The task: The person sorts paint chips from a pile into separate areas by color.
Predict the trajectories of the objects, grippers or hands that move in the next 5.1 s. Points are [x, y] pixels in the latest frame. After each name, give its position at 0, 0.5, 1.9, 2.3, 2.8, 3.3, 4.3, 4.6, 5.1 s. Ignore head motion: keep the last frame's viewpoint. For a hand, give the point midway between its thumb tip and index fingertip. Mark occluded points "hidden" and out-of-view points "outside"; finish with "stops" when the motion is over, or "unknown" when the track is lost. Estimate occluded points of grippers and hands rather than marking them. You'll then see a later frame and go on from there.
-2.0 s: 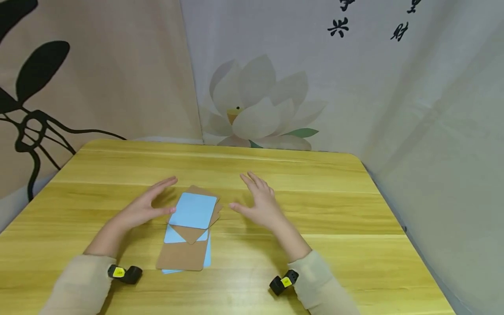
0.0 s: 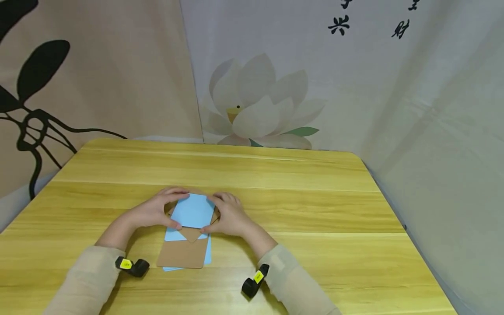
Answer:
light blue square paint chip: [193, 211] [204, 211] [261, 202] [265, 198] stops
left hand: [182, 209] [193, 210] [251, 202] [255, 198] [255, 197] [253, 196] [225, 199] [210, 203] [185, 201]
right hand: [200, 212] [211, 213] [266, 203] [269, 199] [270, 198] [268, 195] [251, 197] [240, 200] [217, 205]

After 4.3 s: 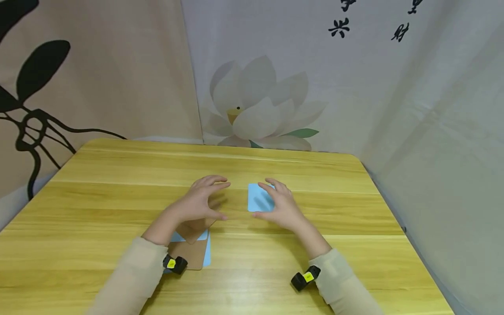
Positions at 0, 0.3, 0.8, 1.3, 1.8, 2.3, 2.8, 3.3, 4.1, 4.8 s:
brown square paint chip: [193, 209] [193, 209] [193, 209] [195, 209] [194, 210] [195, 212] [195, 210] [209, 211] [250, 229] [267, 236]
left hand: [224, 200] [210, 204] [185, 202] [182, 204] [183, 206] [184, 207] [186, 207] [201, 210] [240, 230] [257, 238]
right hand: [251, 198] [240, 201] [217, 206] [201, 212] [195, 216] [198, 216] [200, 214] [215, 215] [256, 232] [272, 238]

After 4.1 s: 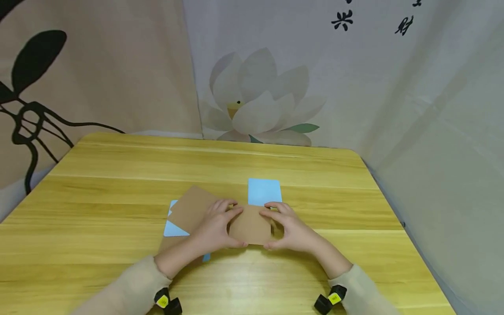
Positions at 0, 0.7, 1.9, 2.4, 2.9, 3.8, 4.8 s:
brown square paint chip: [250, 225] [267, 231] stops
left hand: [241, 225] [258, 233] [251, 226] [227, 212] [193, 200] [188, 211] [189, 212]
right hand: [257, 228] [272, 233] [270, 225] [255, 217] [228, 218] [199, 221] [199, 220]

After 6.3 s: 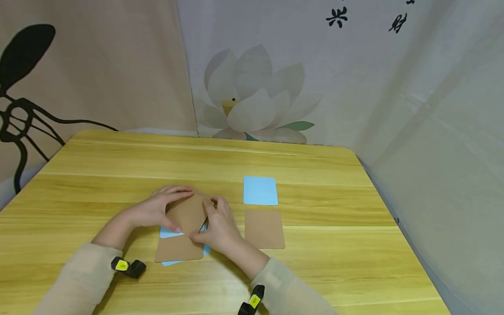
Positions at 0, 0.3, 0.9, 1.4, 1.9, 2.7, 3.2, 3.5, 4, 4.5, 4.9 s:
brown square paint chip: [188, 214] [186, 215] [201, 216] [224, 222] [248, 227] [266, 230] stops
left hand: [184, 210] [183, 212] [193, 215] [214, 220] [237, 225] [256, 230] [255, 232] [253, 232] [236, 226] [203, 215] [187, 206]
right hand: [193, 216] [192, 217] [208, 218] [232, 224] [255, 229] [271, 231] [271, 231] [270, 232] [263, 222] [240, 214] [220, 216]

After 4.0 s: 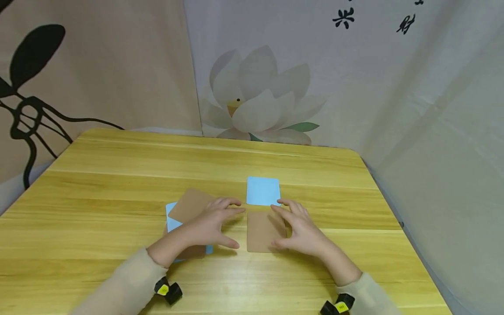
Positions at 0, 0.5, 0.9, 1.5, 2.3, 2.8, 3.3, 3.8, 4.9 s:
brown square paint chip: [192, 207] [192, 207] [192, 207] [192, 207] [193, 210] [193, 211] [192, 212] [192, 212] [230, 221]
left hand: [238, 226] [206, 215] [190, 206] [182, 204] [183, 205] [185, 206] [185, 207] [186, 208] [221, 220]
right hand: [266, 223] [243, 214] [223, 216] [200, 216] [199, 215] [199, 214] [198, 213] [197, 214] [238, 221]

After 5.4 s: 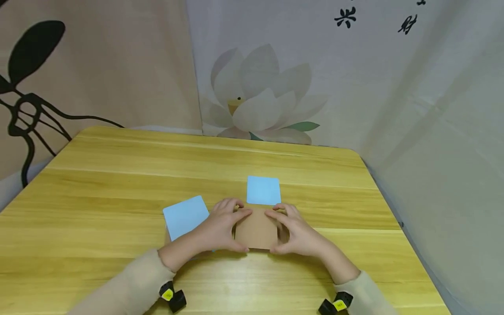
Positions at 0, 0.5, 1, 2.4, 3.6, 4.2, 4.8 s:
brown square paint chip: [257, 227] [266, 230] stops
left hand: [247, 229] [256, 232] [256, 232] [196, 218] [176, 225] stops
right hand: [262, 231] [271, 231] [271, 232] [225, 220] [190, 218] stops

